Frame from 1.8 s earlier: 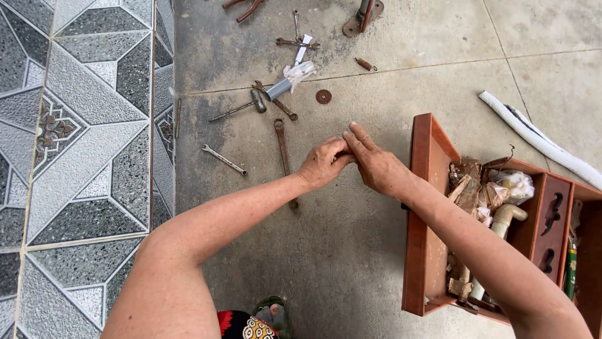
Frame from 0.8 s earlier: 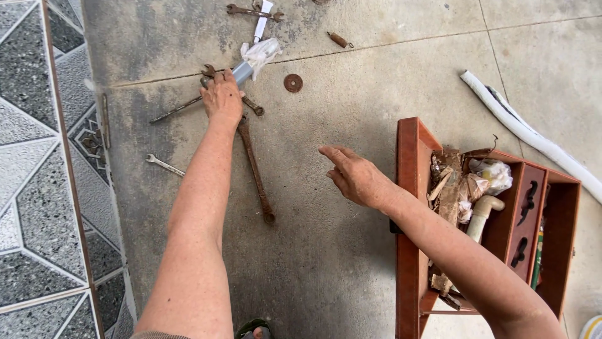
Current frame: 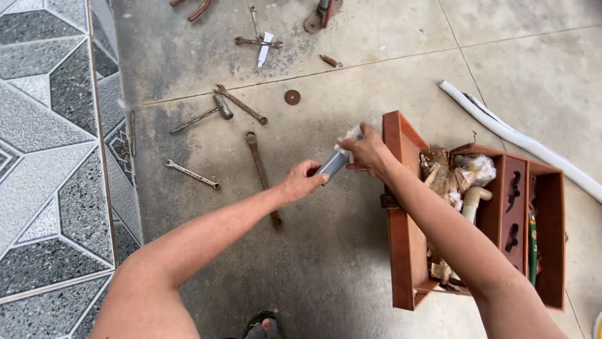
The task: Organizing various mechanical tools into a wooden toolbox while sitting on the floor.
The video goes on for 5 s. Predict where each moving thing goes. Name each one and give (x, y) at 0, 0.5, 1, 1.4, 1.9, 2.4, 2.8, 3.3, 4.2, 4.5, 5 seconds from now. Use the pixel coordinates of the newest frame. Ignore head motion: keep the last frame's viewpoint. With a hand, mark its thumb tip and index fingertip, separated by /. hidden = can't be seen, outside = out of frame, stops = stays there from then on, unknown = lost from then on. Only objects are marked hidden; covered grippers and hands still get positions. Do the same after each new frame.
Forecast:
short gray PVC pipe: (333, 167) (297, 205) (296, 203) (296, 203) (296, 203) (296, 203) (296, 203) (296, 203) (296, 203) (296, 203) (291, 199)
clear plastic bag of parts: (352, 141) (375, 115) (472, 191) (516, 207) (513, 216) (507, 218) (497, 224) (482, 221) (510, 245) stops
left hand: (325, 178)/(320, 167) (289, 214)/(289, 197) (367, 170)/(363, 164) (478, 208)/(470, 176) (488, 211)/(475, 185) (484, 220)/(475, 198) (453, 226)/(461, 212) (449, 233)/(468, 226) (407, 186)/(413, 167) (331, 167)/(325, 150) (289, 200)/(283, 187)
right hand: (340, 136)/(362, 122) (368, 123)/(401, 85) (452, 204)/(474, 171) (480, 218)/(490, 193) (482, 234)/(482, 217) (476, 242)/(492, 226) (471, 253)/(475, 239) (463, 256)/(462, 240) (406, 185)/(405, 177) (335, 163)/(326, 159) (293, 197)/(293, 191)

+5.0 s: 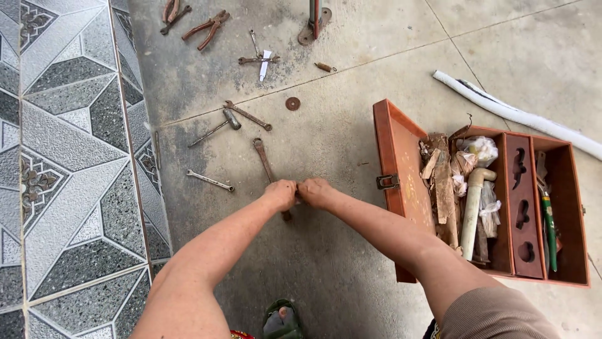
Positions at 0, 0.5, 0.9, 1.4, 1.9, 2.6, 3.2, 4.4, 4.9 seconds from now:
short gray PVC pipe: (297, 197) (292, 194) (301, 167) (437, 180) (475, 214) (463, 206) (465, 203) hidden hidden
left hand: (298, 199)/(292, 188) (292, 195)/(293, 189) (296, 162)/(298, 157) (433, 158)/(428, 150) (458, 192)/(469, 184) (453, 224)/(448, 200) (443, 216)/(444, 208) (431, 188)/(440, 178) (436, 188)/(448, 186)
right hand: (302, 197)/(302, 191) (303, 201)/(299, 191) (306, 184)/(310, 169) (414, 182)/(422, 163) (459, 208)/(463, 205) (451, 207)/(466, 212) (455, 212)/(458, 206) (432, 202)/(441, 194) (445, 205)/(441, 199)

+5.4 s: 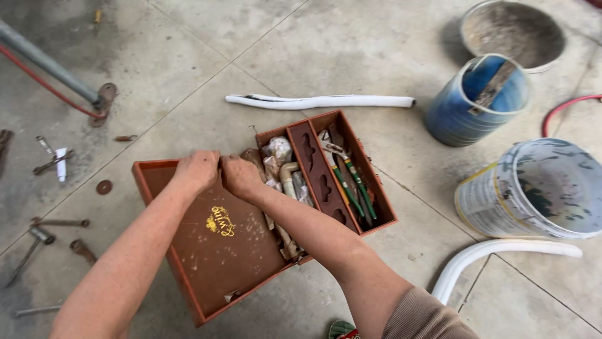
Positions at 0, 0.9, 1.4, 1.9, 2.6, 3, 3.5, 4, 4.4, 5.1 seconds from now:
long rusty ring wrench: (85, 251) (85, 251) (85, 251) (90, 253) (18, 232) (162, 130) (341, 144) (347, 164) stops
brown wooden toolbox: (268, 207) (268, 207) (268, 207) (268, 207) (268, 207) (268, 207) (268, 207) (268, 207) (260, 187) (243, 167)
left hand: (212, 162)/(216, 158) (131, 189)/(134, 183) (137, 238)/(146, 230) (144, 231)/(149, 225) (82, 230)/(88, 217) (146, 171)/(138, 164) (166, 167)/(157, 153) (192, 219)/(172, 213) (190, 192)/(186, 178) (164, 139)/(146, 106)
right hand: (225, 169)/(224, 163) (134, 180)/(121, 176) (157, 254)/(163, 243) (141, 260)/(147, 243) (97, 232)/(107, 224) (203, 141)/(212, 142) (350, 155)/(356, 158) (385, 167)/(404, 176) (386, 188)/(400, 190) (348, 191)/(362, 205)

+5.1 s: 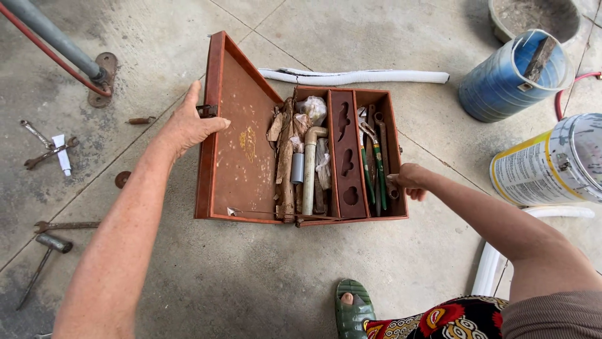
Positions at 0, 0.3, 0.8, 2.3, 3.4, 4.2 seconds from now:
brown wooden toolbox: (301, 153) (303, 158) (301, 165) (314, 155) stops
small silver combination wrench: (108, 308) (108, 308) (108, 308) (108, 308) (98, 312) (93, 319)
left hand: (227, 124)/(198, 88) (225, 137)/(176, 99) (206, 150)/(161, 120) (102, 321)/(103, 311) (18, 322)/(5, 310) outside
right hand: (391, 174)/(405, 187) (353, 166)/(371, 162) (304, 198)/(313, 186) (103, 304)/(95, 305) (117, 309)/(113, 303) (113, 318)/(111, 312)

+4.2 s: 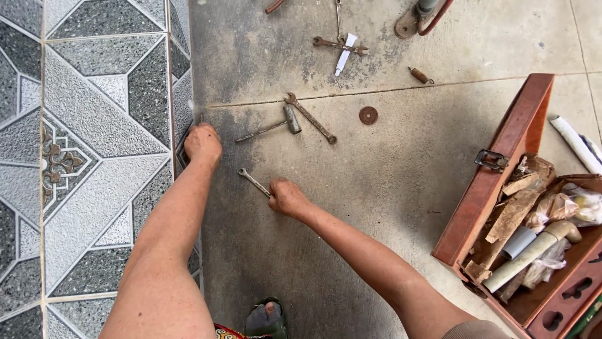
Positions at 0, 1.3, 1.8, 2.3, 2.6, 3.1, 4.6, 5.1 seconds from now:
small silver combination wrench: (259, 186) (260, 183) (263, 182) (281, 189) (305, 191) (544, 164) outside hidden
thin metal rod: (201, 127) (218, 129) (222, 129) (232, 117) (261, 104) (479, 139) hidden hidden
left hand: (206, 134)/(200, 130) (210, 138)/(202, 124) (217, 141)/(207, 122) (235, 131)/(225, 127) (265, 115)/(256, 109) (501, 143)/(490, 138) (576, 265)/(559, 245) (581, 270)/(565, 249)
right hand: (274, 199)/(276, 194) (266, 196)/(275, 190) (270, 196)/(277, 191) (290, 208)/(293, 204) (304, 208)/(309, 218) (523, 192)/(533, 186) (593, 288)/(591, 293) outside

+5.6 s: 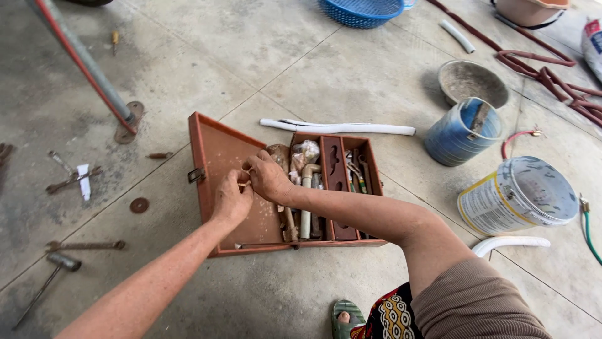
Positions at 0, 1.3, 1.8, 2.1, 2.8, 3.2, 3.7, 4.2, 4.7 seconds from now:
T-shaped socket wrench: (49, 280) (49, 280) (55, 260) (54, 261) (79, 270) (74, 245) (116, 218) (216, 174) (304, 193)
rusty combination wrench: (87, 246) (87, 246) (79, 233) (84, 231) (99, 250) (93, 232) (136, 212) (227, 181) (317, 194)
left hand: (248, 188)/(246, 178) (67, 269)/(75, 269) (79, 267)/(81, 264) (77, 273)/(77, 262) (95, 274)/(95, 271) (95, 245)/(99, 240) (139, 219)/(141, 215) (225, 182)/(228, 179) (301, 209)/(301, 205)
right hand: (252, 172)/(249, 166) (153, 242)/(150, 237) (120, 230)/(109, 223) (130, 229)/(122, 225) (132, 255)/(131, 252) (120, 256)/(115, 251) (155, 242)/(148, 231) (225, 205)/(222, 203) (311, 203)/(313, 210)

